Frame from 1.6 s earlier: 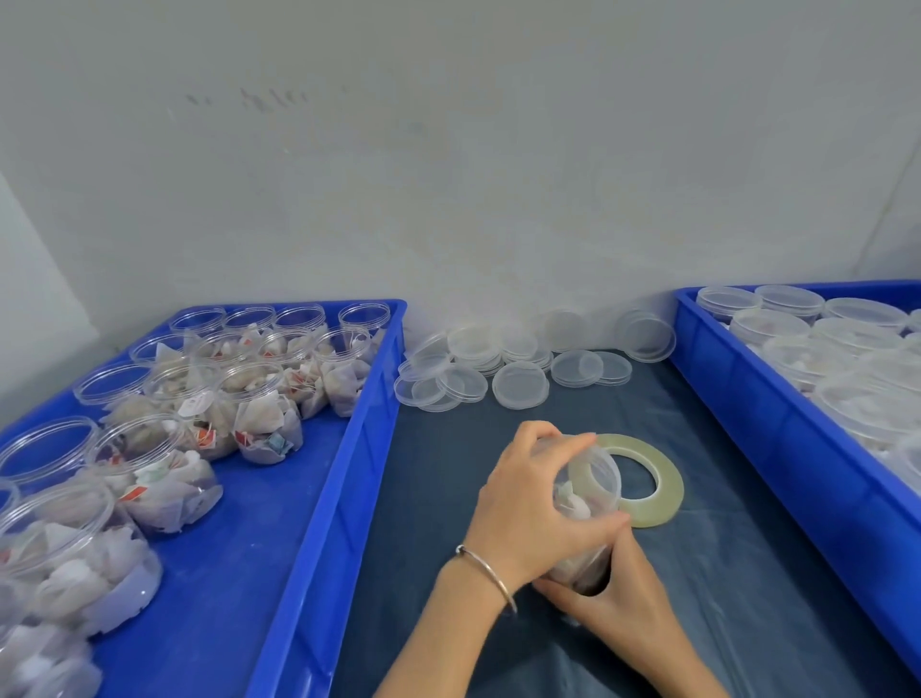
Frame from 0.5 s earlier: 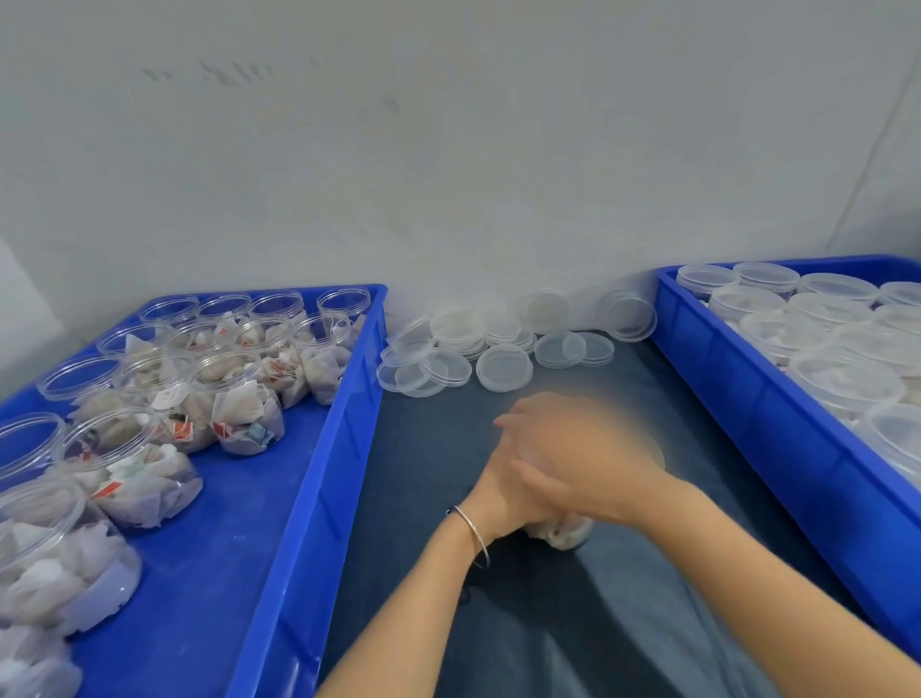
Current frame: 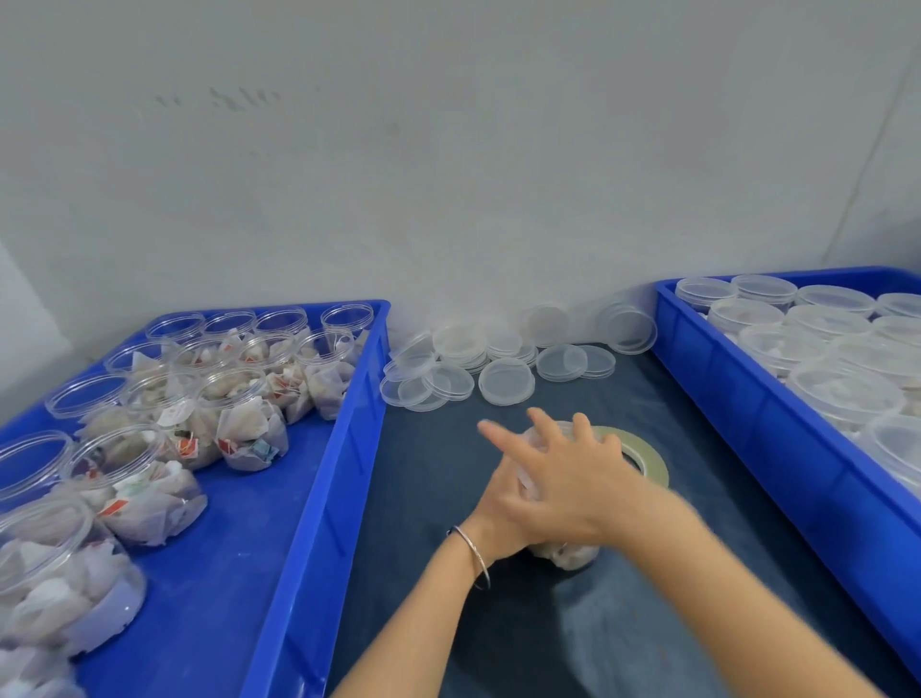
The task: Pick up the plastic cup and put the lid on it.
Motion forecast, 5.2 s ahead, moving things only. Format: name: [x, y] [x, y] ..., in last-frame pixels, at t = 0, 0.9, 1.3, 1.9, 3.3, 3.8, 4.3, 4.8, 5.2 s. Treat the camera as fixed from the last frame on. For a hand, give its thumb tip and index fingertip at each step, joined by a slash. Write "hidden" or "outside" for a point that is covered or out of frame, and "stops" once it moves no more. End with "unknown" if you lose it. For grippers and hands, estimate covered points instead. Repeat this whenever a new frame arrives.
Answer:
translucent round lid: [558, 461] [577, 464] stops
yellowish tape roll: [614, 472] [614, 472] [670, 492] [682, 435] [693, 472] [724, 454] [757, 455] [720, 476] [722, 498]
left hand: [542, 508]/[532, 435] [604, 539]/[564, 456] [611, 485]/[547, 390] [663, 420]/[643, 375] [607, 433]/[607, 435] [608, 430]/[611, 435] [580, 481]/[586, 493] [539, 509]/[542, 517] [542, 511]/[544, 521]
right hand: [499, 472]/[490, 414] [604, 442]/[596, 413] [647, 479]/[669, 510] [672, 448]/[667, 457] [659, 485]/[669, 471] [667, 481]/[659, 452] [689, 488]/[684, 385] [637, 497]/[613, 444] [642, 507]/[615, 457]

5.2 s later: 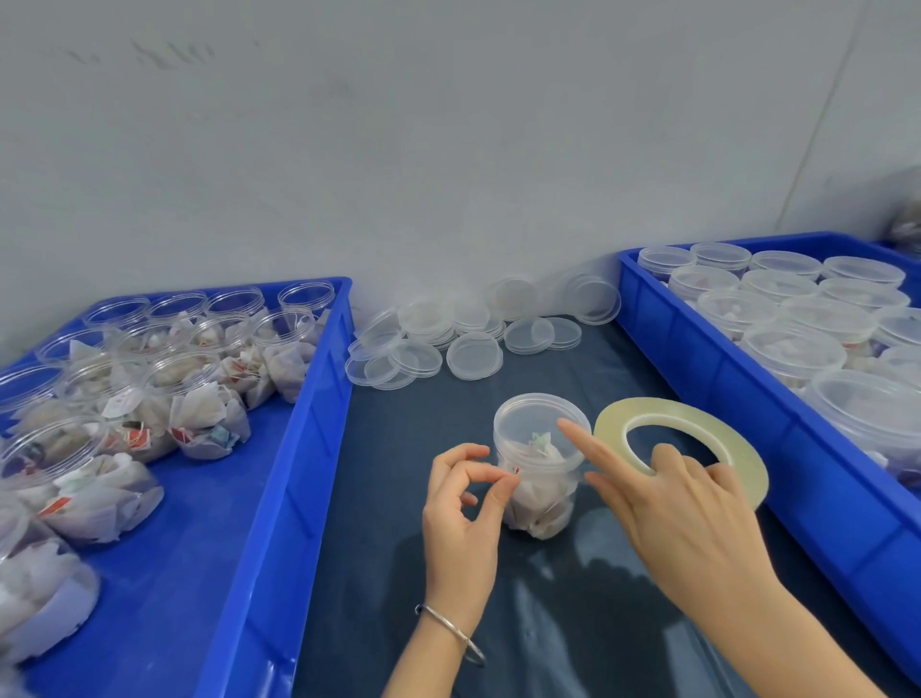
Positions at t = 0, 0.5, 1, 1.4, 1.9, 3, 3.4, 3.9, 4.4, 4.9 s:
yellowish tape roll: [679, 455] [672, 457] [667, 464] [636, 470] [640, 507] [670, 400] [634, 382] [633, 393] [644, 390] [662, 390]
left hand: [510, 479]/[511, 489] [511, 466]/[512, 476] [498, 446]/[512, 418] [584, 487]/[543, 434] [579, 486]/[541, 430] [577, 486]/[544, 429] [570, 491]/[539, 432] [556, 492]/[527, 392] [621, 456]/[567, 392] [582, 454]/[568, 394]
right hand: [604, 468]/[579, 422] [603, 468]/[575, 428] [586, 488]/[565, 438] [576, 471]/[551, 413] [622, 516]/[605, 466] [623, 417]/[684, 446] [586, 405]/[644, 428] [616, 422]/[639, 433] [614, 426]/[624, 425] [639, 422]/[687, 425]

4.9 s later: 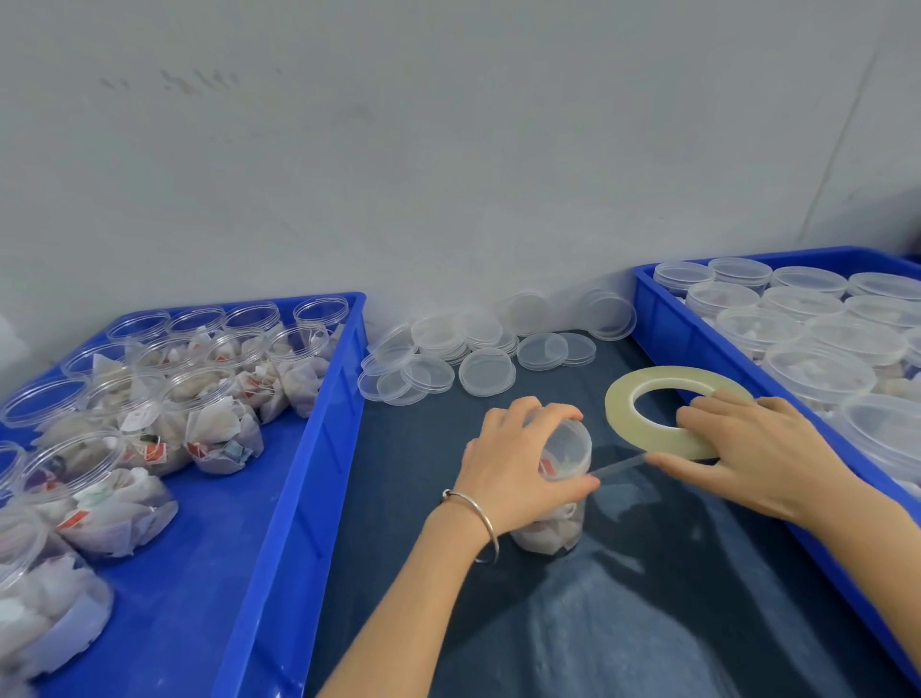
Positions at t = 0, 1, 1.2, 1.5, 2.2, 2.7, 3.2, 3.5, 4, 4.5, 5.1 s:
clear plastic cup of tea bags: [550, 499] [560, 509] [561, 511] [561, 510] [560, 507] [554, 505] [552, 505] [556, 508] [550, 508] [530, 498] hidden
translucent round lid: [548, 443] [566, 452] [565, 452] [562, 451] [562, 449] [557, 448] [553, 447] [553, 446] [550, 446] [533, 439] [527, 438]
yellowish tape roll: [679, 413] [626, 423] [630, 426] [636, 425] [674, 425] [632, 411] [604, 421] [618, 419] [621, 416] [606, 415] [607, 413]
left hand: [597, 479]/[582, 416] [554, 499]/[614, 445] [545, 497]/[615, 449] [563, 508]/[608, 460] [621, 473]/[595, 417] [596, 487]/[603, 437] [617, 476]/[569, 410] [607, 455]/[571, 416] [596, 469]/[580, 420] [561, 477]/[573, 435] [582, 439]/[564, 417]
right hand: [656, 447]/[707, 450] [611, 440]/[642, 457] [629, 444]/[653, 459] [644, 456]/[646, 457] [673, 453]/[698, 459] [618, 426]/[642, 436] [594, 435]/[610, 448] [600, 449]/[612, 455] [615, 448]/[633, 452] [592, 439]/[621, 445] [586, 437]/[623, 447]

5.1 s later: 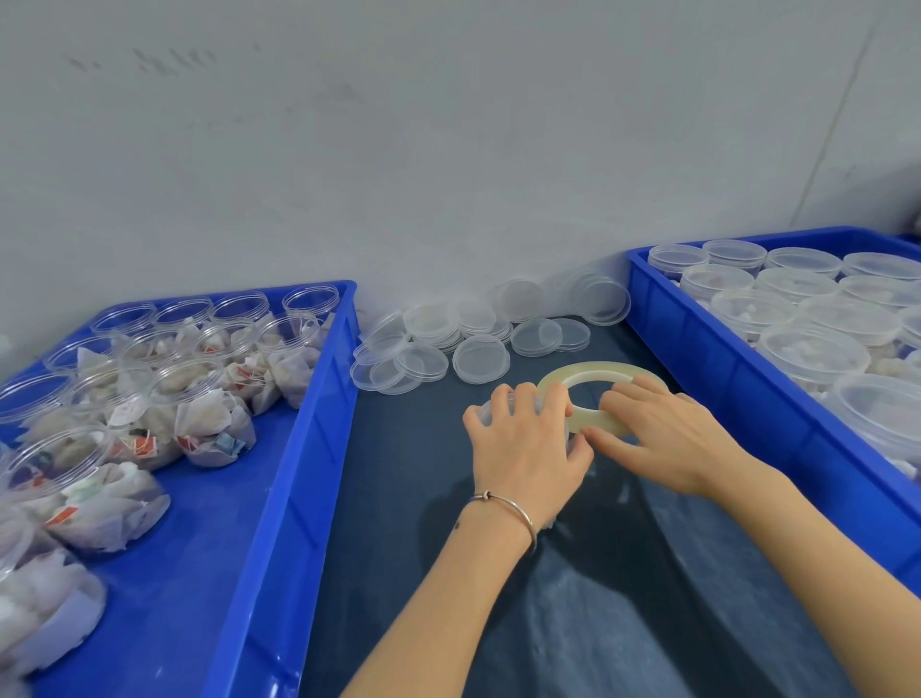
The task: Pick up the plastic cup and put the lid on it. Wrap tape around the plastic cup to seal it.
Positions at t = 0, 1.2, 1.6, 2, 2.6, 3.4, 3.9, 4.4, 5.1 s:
clear plastic cup of tea bags: hidden [541, 473] [548, 454] [497, 427] [579, 423] hidden hidden hidden hidden
translucent round lid: [521, 425] hidden [556, 401] [559, 398] [566, 392] hidden hidden hidden hidden
yellowish tape roll: [602, 399] [628, 396] [669, 418] [659, 450] [626, 447] [590, 443] stops
left hand: [576, 424]/[558, 403] [576, 416]/[572, 398] [584, 400]/[581, 392] [525, 376]/[519, 366] [597, 410]/[591, 361] unknown
right hand: [580, 423]/[618, 432] [590, 413]/[633, 436] [614, 411]/[650, 457] [616, 456]/[652, 495] [533, 458]/[575, 352] unknown

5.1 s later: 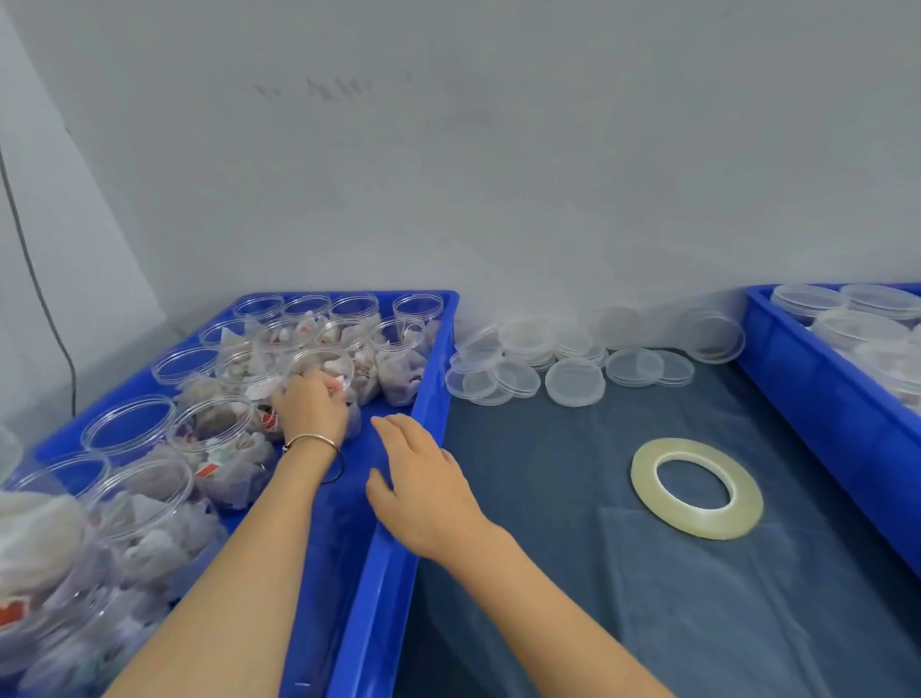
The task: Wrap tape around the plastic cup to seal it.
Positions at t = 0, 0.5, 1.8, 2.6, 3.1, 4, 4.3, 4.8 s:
clear plastic cup of tea bags: [325, 399] [551, 380] [662, 531] [658, 538] [660, 539] [661, 544] [664, 550] [668, 551]
translucent round lid: [574, 381] [574, 381] [579, 380] [576, 401] [574, 425] [677, 435] [681, 494] [675, 498]
left hand: [336, 386]/[327, 380] [557, 340]/[559, 340] [601, 435]/[587, 391] [600, 464]/[601, 429] [591, 457]/[581, 421] [706, 485]/[698, 416] [692, 540]/[700, 455] [706, 558]/[664, 468]
right hand: [374, 466]/[376, 407] [548, 443]/[646, 332] [621, 563]/[682, 463] [626, 572]/[662, 472] [624, 570]/[667, 467] [625, 577]/[684, 455] [616, 583]/[699, 457] [685, 462]/[675, 386]

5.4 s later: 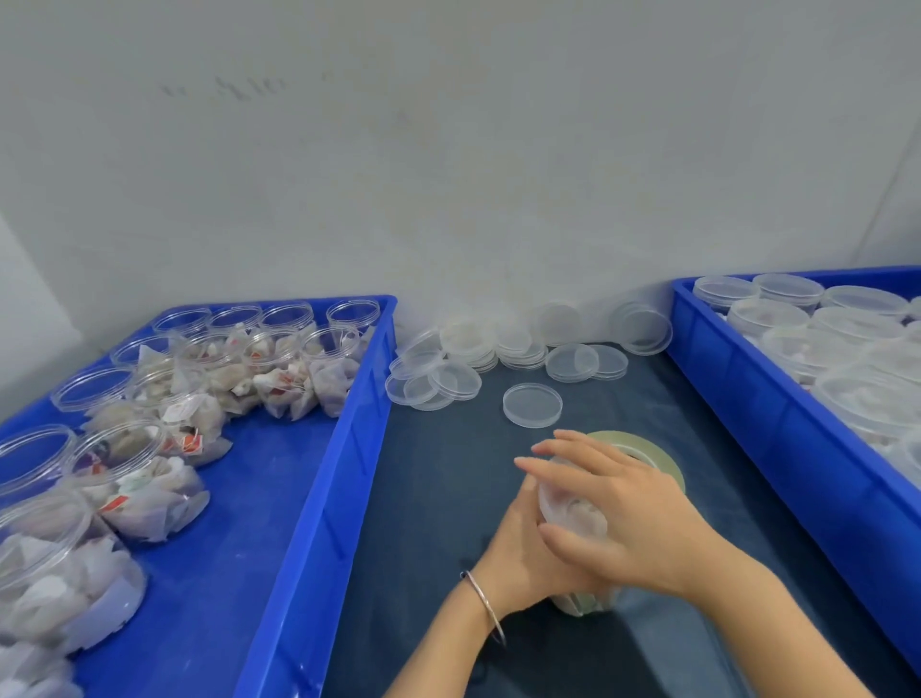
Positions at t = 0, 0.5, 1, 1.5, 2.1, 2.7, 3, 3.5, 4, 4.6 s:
yellowish tape roll: [626, 476] [626, 476] [626, 476] [626, 476] [626, 476] [694, 520] [676, 510] [702, 528] [685, 527] [748, 512]
clear plastic cup of tea bags: [583, 554] [589, 558] [595, 558] [592, 563] [583, 534] [568, 500] stops
translucent round lid: [587, 496] [592, 502] [598, 502] [598, 505] [586, 479] [570, 449] stops
left hand: [614, 531]/[614, 479] [625, 557]/[612, 497] [634, 566]/[622, 482] [598, 549]/[611, 499] [626, 550]/[570, 465] [634, 473]/[617, 418] [664, 505]/[644, 446] [626, 493]/[629, 511] [668, 517]/[651, 520] [551, 480]/[543, 491]
right hand: [537, 522]/[506, 459] [552, 522]/[530, 450] [550, 546]/[545, 416] [546, 526]/[540, 502] [617, 427]/[592, 399] [692, 485]/[688, 519] [669, 534]/[655, 517] [672, 574]/[640, 485] [652, 565]/[714, 457] [668, 526]/[673, 424]

